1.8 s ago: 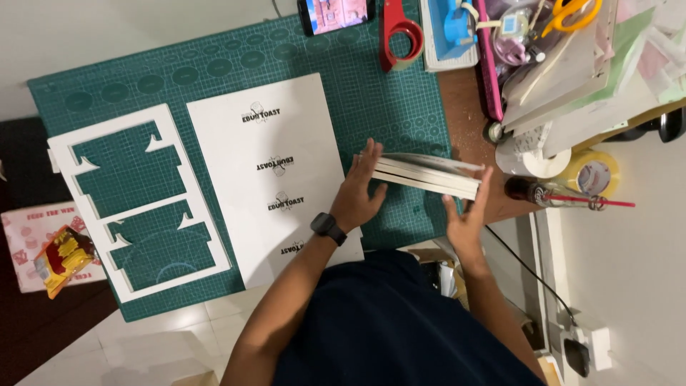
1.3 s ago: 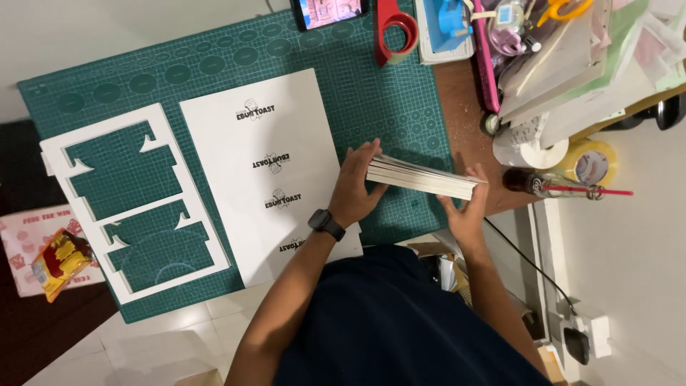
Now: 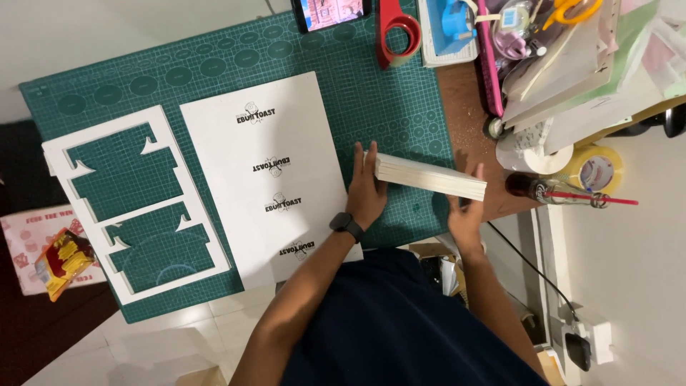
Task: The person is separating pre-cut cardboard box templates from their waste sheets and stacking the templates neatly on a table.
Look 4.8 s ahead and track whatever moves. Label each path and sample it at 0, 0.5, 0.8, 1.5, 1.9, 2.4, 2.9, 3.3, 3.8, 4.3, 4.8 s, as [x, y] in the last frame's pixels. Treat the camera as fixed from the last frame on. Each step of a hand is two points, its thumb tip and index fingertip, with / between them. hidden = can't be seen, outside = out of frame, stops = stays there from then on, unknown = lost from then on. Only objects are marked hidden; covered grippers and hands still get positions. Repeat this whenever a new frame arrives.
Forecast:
stack of cut-out white box templates: [430, 177] [427, 175] [435, 153] [418, 124] stops
left hand: [380, 176]/[374, 142] [372, 172]/[366, 143] [385, 160]/[369, 145] [385, 133]/[369, 137] [289, 194]/[287, 176] [254, 257]/[240, 257] [260, 264]/[241, 257] [250, 260]/[237, 260] [243, 250]/[236, 257] [246, 291]/[229, 294] [217, 286]/[197, 301]
right hand: [449, 188]/[485, 167] [452, 185]/[471, 167] [464, 163]/[493, 139] [448, 116]/[460, 99] [457, 115]/[473, 94] [330, 229]/[349, 195] [332, 224]/[350, 199] [330, 227]/[350, 200] [329, 228]/[350, 202] [364, 202]/[369, 172] [470, 381]/[422, 350]

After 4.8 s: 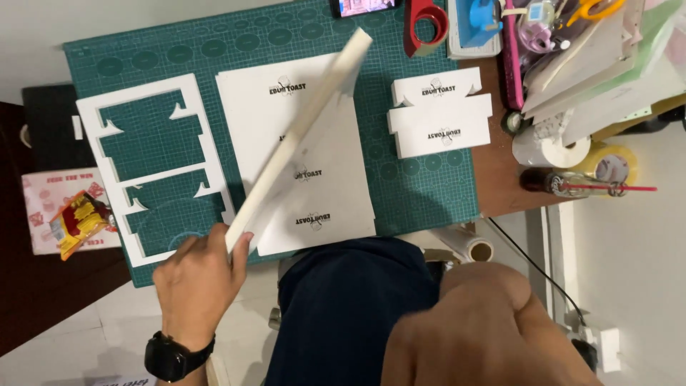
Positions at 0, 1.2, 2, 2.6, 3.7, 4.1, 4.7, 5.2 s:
batch of large white printed pre-cut sheets: [303, 139] [300, 169] [280, 208] [279, 196] [332, 182] [301, 166] [303, 162] [301, 169]
left hand: [244, 234]/[223, 247] [223, 285]/[195, 271] [190, 250]/[149, 242] [180, 244]/[124, 242] [212, 270]/[210, 259] [274, 215]/[271, 223] [255, 199]/[250, 198] [264, 195]/[257, 196]
right hand: [515, 288]/[476, 242] [390, 40]/[378, 46] [421, 150]/[403, 128] [432, 125]/[417, 139] [416, 132]/[418, 111] [305, 70]/[303, 41] [296, 183]/[298, 184] [269, 204]/[286, 216]

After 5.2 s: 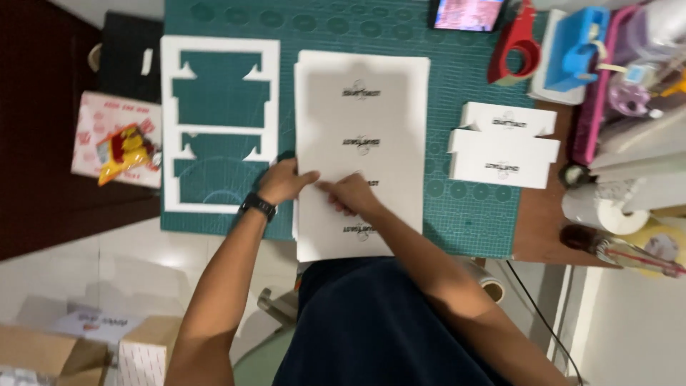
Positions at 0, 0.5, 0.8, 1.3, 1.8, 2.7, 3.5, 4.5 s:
left hand: [319, 175]/[308, 174] [321, 173]/[302, 173] [318, 175]/[299, 178] [316, 244]/[302, 232] [313, 244]/[303, 230] [309, 240]/[304, 230] [299, 231]/[295, 225] [313, 222]/[299, 217]
right hand: [319, 184]/[331, 201] [316, 185]/[326, 197] [320, 185]/[327, 196] [424, 230]/[432, 220] [409, 238]/[422, 228] [408, 230]/[419, 224] [413, 214]/[422, 213] [412, 212]/[421, 204]

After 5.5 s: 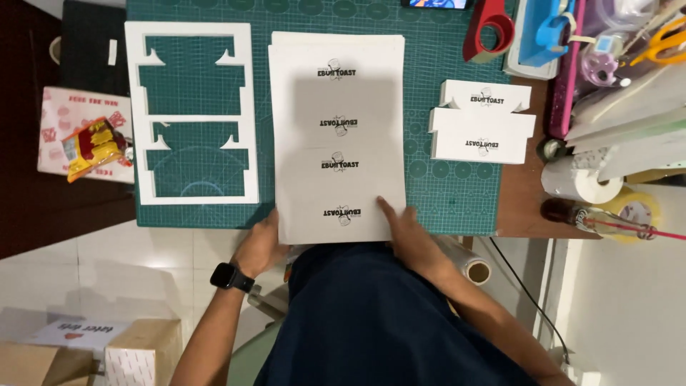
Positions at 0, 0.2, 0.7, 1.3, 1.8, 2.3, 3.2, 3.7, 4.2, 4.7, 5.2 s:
left hand: [291, 247]/[280, 211] [296, 248]/[284, 205] [288, 231]/[278, 205] [277, 178]/[279, 184] [289, 154]/[282, 161] [296, 153]/[284, 161] [290, 143]/[285, 154] [297, 162]/[274, 165] [294, 170]/[276, 170] [297, 175]/[278, 171] [296, 206]/[284, 214]
right hand: [391, 242]/[382, 200] [385, 245]/[379, 201] [398, 220]/[405, 194] [399, 218]/[403, 193] [396, 219]/[402, 196] [298, 167]/[307, 182] [296, 160]/[302, 171] [298, 178]/[309, 192] [296, 189]/[308, 199] [303, 190]/[309, 201] [299, 186]/[307, 198]

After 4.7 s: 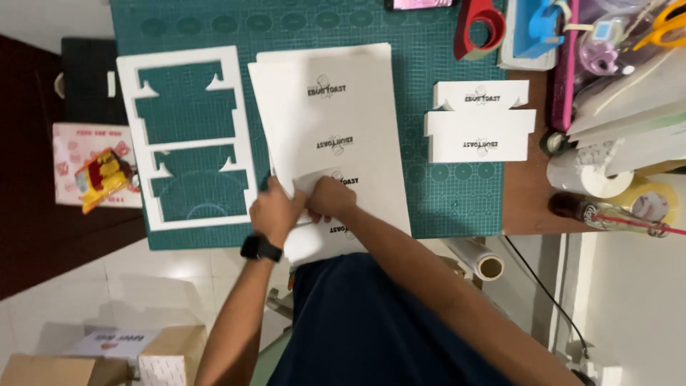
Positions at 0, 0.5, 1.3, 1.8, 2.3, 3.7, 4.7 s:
batch of large white printed pre-cut sheets: [334, 161] [335, 161] [332, 162] [319, 161] stops
left hand: [298, 193]/[279, 190] [300, 223]/[289, 230] [298, 250]/[295, 249] [263, 242]/[262, 254] [288, 243]/[287, 250] [279, 237]/[266, 237] [277, 226]/[262, 241]
right hand: [305, 207]/[311, 218] [299, 205]/[309, 216] [298, 206]/[307, 217] [303, 206]/[309, 220] [298, 247]/[311, 250] [272, 239]/[291, 243] [271, 225]/[295, 238]

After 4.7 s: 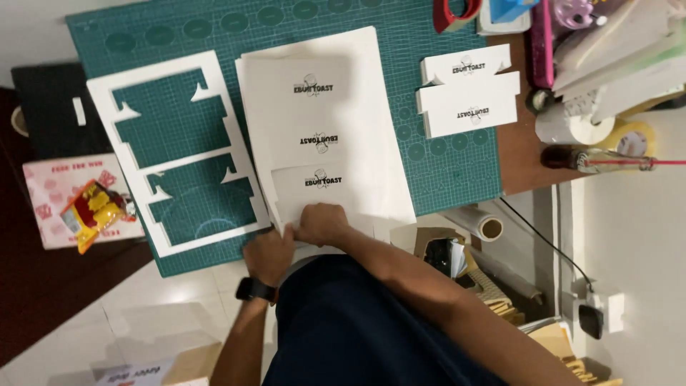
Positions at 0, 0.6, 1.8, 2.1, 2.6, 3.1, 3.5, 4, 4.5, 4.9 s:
left hand: [292, 229]/[279, 247] [285, 221]/[279, 247] [289, 229]/[278, 241] [287, 228]/[285, 237] [289, 229]/[285, 238] [287, 230]/[275, 236] [287, 238]/[278, 244] [295, 233]/[278, 236] [286, 237]/[265, 236] [286, 243]/[267, 232]
right hand: [286, 229]/[313, 238] [278, 216]/[296, 231] [291, 237]/[307, 243] [284, 238]/[300, 241] [297, 232]/[304, 240] [289, 238]/[307, 243] [302, 233]/[308, 244] [298, 235]/[295, 218] [300, 229]/[315, 235] [388, 224]/[399, 227]

